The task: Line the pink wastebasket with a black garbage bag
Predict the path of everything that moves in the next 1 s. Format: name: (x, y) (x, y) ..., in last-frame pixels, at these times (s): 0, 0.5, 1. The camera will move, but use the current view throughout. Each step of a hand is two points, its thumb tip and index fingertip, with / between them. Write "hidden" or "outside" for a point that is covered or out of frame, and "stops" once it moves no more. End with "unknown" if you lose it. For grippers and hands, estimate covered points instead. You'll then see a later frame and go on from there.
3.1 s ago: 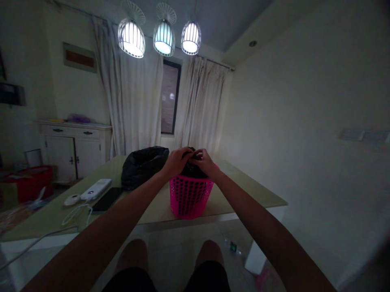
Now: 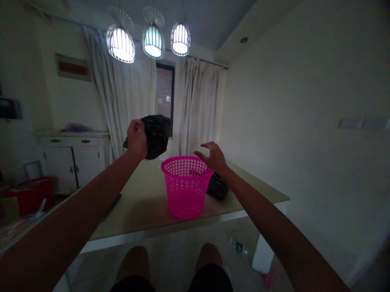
open black garbage bag: hidden (184, 138) (200, 162)
right hand: (195, 152)/(200, 147) (207, 147)/(206, 143) (219, 182)/(217, 174)

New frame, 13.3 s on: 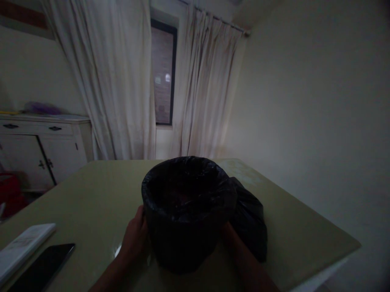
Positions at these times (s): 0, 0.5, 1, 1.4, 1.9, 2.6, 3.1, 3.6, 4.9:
pink perforated wastebasket: hidden (184, 249) (189, 283) (189, 283) (189, 283) (189, 283) (175, 272) (176, 261) (175, 255)
open black garbage bag: (188, 207) (190, 206) (187, 203) (188, 208) (200, 214) (190, 202) (191, 226) (182, 208) (176, 217)
left hand: (150, 212)/(153, 211) (142, 213)/(143, 200) (163, 233)/(131, 214) (151, 225)/(152, 209) (184, 223)/(174, 226) (205, 245)/(209, 229) (228, 231)/(216, 232) (198, 149)/(191, 166) (211, 195)/(215, 197)

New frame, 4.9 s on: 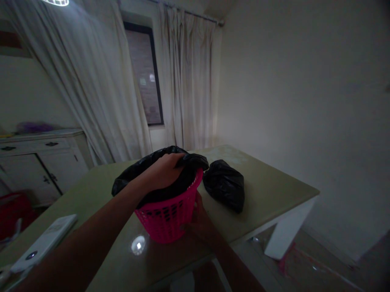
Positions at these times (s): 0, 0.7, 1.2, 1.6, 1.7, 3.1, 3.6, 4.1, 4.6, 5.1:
pink perforated wastebasket: (169, 211) (169, 210) (171, 202) (172, 192) (173, 191) (185, 199) stops
knotted black garbage bag: (225, 185) (225, 185) (225, 185) (225, 185) (225, 185) (222, 184) (220, 107) (174, 132) (171, 167) (172, 177)
open black garbage bag: (160, 177) (159, 176) (159, 159) hidden hidden (91, 194) stops
left hand: (186, 165)/(191, 167) (186, 163)/(190, 166) (158, 131)/(161, 133) unknown
right hand: (185, 211)/(187, 193) (184, 219)/(192, 190) (186, 217)/(196, 188) (187, 214)/(201, 188) (187, 213)/(202, 188) (213, 173)/(213, 174) (242, 66)/(238, 68) (196, 84)/(193, 89) (189, 133)/(188, 135) (180, 147)/(182, 147)

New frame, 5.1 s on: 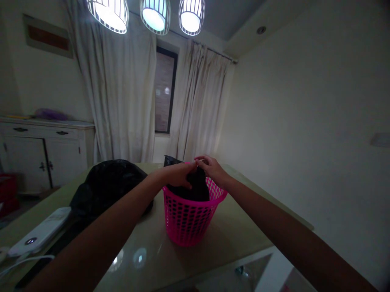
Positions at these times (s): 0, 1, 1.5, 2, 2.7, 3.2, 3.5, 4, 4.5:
knotted black garbage bag: (191, 185) (194, 184) (194, 179) (198, 182) (193, 184) (188, 177) (184, 183) (176, 188) (178, 191)
left hand: (189, 187)/(197, 175) (187, 165)/(185, 165) (181, 154)/(179, 155) unknown
right hand: (195, 160)/(194, 160) (218, 176)/(216, 178) (217, 166)/(220, 171) (214, 162)/(213, 166) (210, 168)/(206, 170) (229, 186)/(227, 183) (252, 213)/(221, 198) (234, 162)/(217, 180) (209, 184)/(210, 186)

